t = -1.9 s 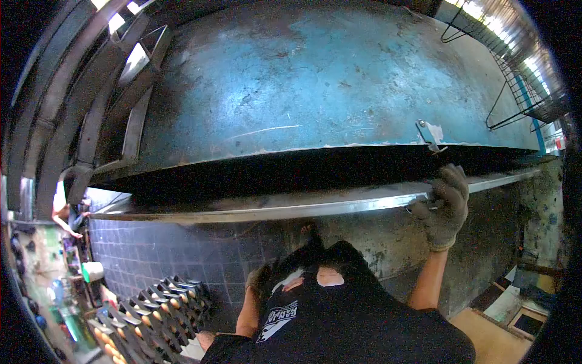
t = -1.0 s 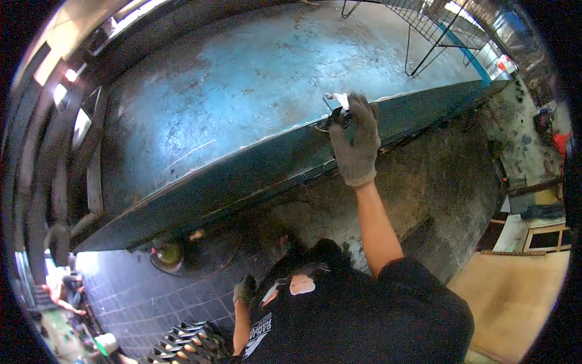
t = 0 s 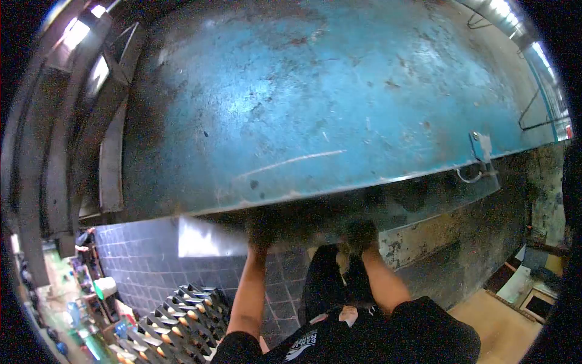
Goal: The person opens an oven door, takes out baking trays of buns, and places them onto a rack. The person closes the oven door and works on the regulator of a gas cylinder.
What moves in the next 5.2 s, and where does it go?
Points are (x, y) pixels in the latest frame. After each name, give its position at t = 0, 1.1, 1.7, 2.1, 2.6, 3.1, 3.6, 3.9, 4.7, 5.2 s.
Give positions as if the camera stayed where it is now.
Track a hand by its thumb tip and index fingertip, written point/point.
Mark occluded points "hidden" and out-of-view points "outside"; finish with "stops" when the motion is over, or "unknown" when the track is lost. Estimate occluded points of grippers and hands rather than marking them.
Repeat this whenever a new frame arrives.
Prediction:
wide blue oven door with ring handle: (327, 197) (327, 197) (327, 197) (327, 197) (327, 197) (327, 197) (327, 197) (327, 197) (285, 249) (345, 177)
long narrow blue oven door: (332, 225) (404, 200) (404, 200) (404, 200) hidden hidden hidden hidden hidden hidden
metal tray of golden buns: hidden hidden hidden hidden (488, 176) (485, 182) (489, 190) (489, 190) hidden hidden
left hand: (271, 215)/(265, 207) (281, 268)/(278, 265) (347, 299)/(334, 289) (400, 299)/(386, 293) (402, 312)/(388, 309) (388, 353)/(374, 353) (364, 341)/(350, 337) (339, 341)/(326, 338) (227, 274)/(231, 270) (222, 271)/(228, 267)
right hand: (346, 232)/(350, 222) (369, 259)/(370, 244) (436, 162)/(439, 156) (443, 160)/(444, 154) (462, 214)/(461, 207) (452, 228)/(453, 220) (481, 235)/(471, 215) (483, 180)/(457, 172) (423, 280)/(407, 266) (343, 262)/(335, 256)

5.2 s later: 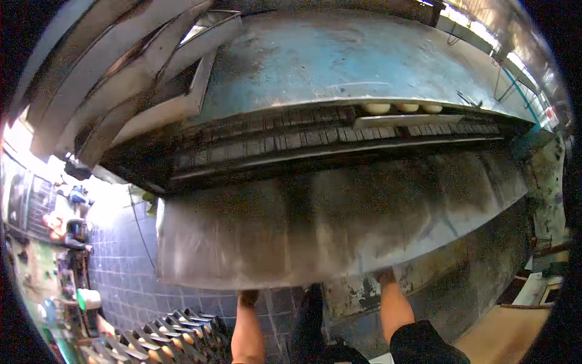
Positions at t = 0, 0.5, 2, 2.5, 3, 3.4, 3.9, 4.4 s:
metal tray of golden buns: hidden (261, 359) (215, 155) (238, 144) stops
metal tray of golden buns: hidden (383, 319) (343, 138) hidden hidden hidden (352, 123) (352, 123)
metal tray of golden buns: hidden hidden hidden hidden hidden hidden (453, 235) (486, 284)
metal tray of golden buns: hidden hidden hidden hidden hidden hidden (500, 214) (525, 245)
left hand: (245, 268)/(250, 266) outside (210, 162)/(217, 160) (437, 285)/(441, 277) (451, 227)/(448, 226) (447, 216)/(443, 216) (471, 262)/(468, 262) (497, 318)/(495, 315)
right hand: (379, 242)/(369, 241) outside/(397, 362) (369, 133)/(363, 130) (478, 266)/(462, 263) (503, 231)/(499, 235) (486, 204)/(485, 206) (510, 231)/(506, 231) (530, 273)/(527, 270)

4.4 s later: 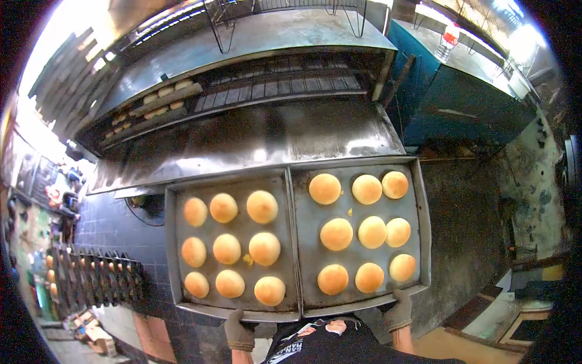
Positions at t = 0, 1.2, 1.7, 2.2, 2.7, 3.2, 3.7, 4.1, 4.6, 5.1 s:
wide blue oven door with ring handle: (250, 142) (250, 142) (250, 142) (250, 142) (250, 142) (250, 142) (196, 159) (199, 162) (168, 128) (155, 95)
metal tray of golden buns: (228, 248) (226, 102) (229, 93) (229, 93) (229, 93) (229, 93) (229, 93) hidden hidden hidden
metal tray of golden buns: (366, 233) (315, 87) (313, 80) (313, 80) (313, 80) (313, 80) (313, 80) hidden hidden hidden
metal tray of pale buns: (167, 93) (167, 93) (167, 93) (164, 95) (155, 233) (153, 229) (174, 163) (189, 129) (142, 90) (142, 90)
left hand: (239, 311)/(243, 307) (222, 103)/(229, 104) (181, 92)/(187, 88) (163, 108)/(168, 102) (166, 296)/(170, 289) (171, 275)/(173, 269) (188, 190)/(192, 192) (195, 182)/(199, 185) (139, 142)/(132, 142) (146, 87)/(141, 77)
right hand: (396, 292)/(390, 283) (334, 88)/(332, 89) (335, 107)/(335, 102) (357, 144)/(354, 144) (307, 201)/(304, 198) (250, 180)/(245, 184) (231, 150)/(227, 153) (227, 146)/(226, 150) (213, 97)/(213, 103) (152, 84)/(162, 68)

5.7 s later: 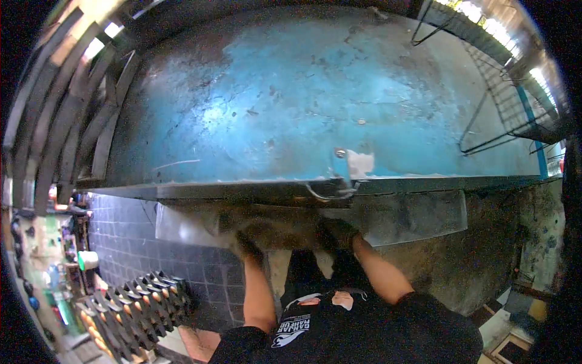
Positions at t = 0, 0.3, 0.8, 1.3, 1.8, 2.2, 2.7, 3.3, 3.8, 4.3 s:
long narrow blue oven door: (305, 226) (305, 226) (300, 234) (317, 203) (313, 194) stops
left hand: (236, 229)/(228, 223) (247, 245)/(256, 238) (243, 225)/(249, 220) (231, 196)/(239, 183) (248, 254)/(246, 243) (255, 293)/(256, 288) (256, 333)/(250, 330) (212, 351)/(213, 342) (181, 353)/(180, 349) (190, 353)/(191, 349)
right hand: (325, 227)/(321, 222) (320, 210)/(321, 205) (337, 216)/(340, 208) (337, 217)/(338, 200) (344, 251)/(349, 242) (338, 302)/(343, 295) (326, 346)/(332, 340) outside outside/(243, 360) outside

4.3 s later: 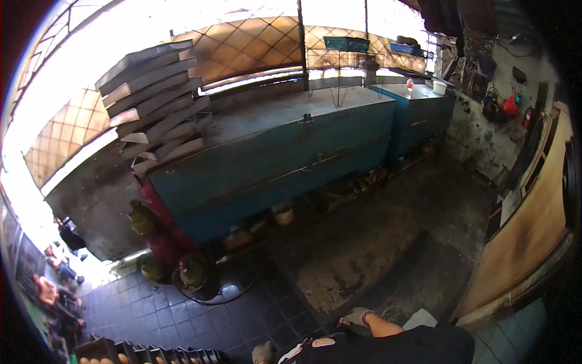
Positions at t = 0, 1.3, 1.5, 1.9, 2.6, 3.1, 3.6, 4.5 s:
left hand: (271, 345)/(269, 346) (193, 263)/(188, 266) (186, 259)/(181, 261) (186, 258)/(181, 256) (184, 263)/(180, 261) stops
right hand: (343, 319)/(350, 318) (238, 251)/(242, 251) (225, 252)/(227, 252) (226, 268)/(226, 268) (231, 272)/(232, 271) stops

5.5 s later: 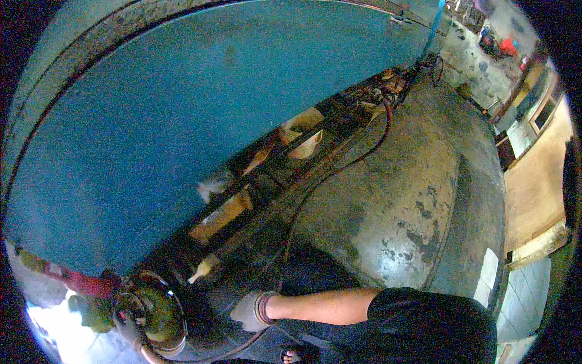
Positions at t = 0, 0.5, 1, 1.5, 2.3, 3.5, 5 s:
left hand: (120, 312)/(114, 310) (221, 363)/outside unknown
right hand: (249, 325)/(247, 319) outside/(252, 363) unknown

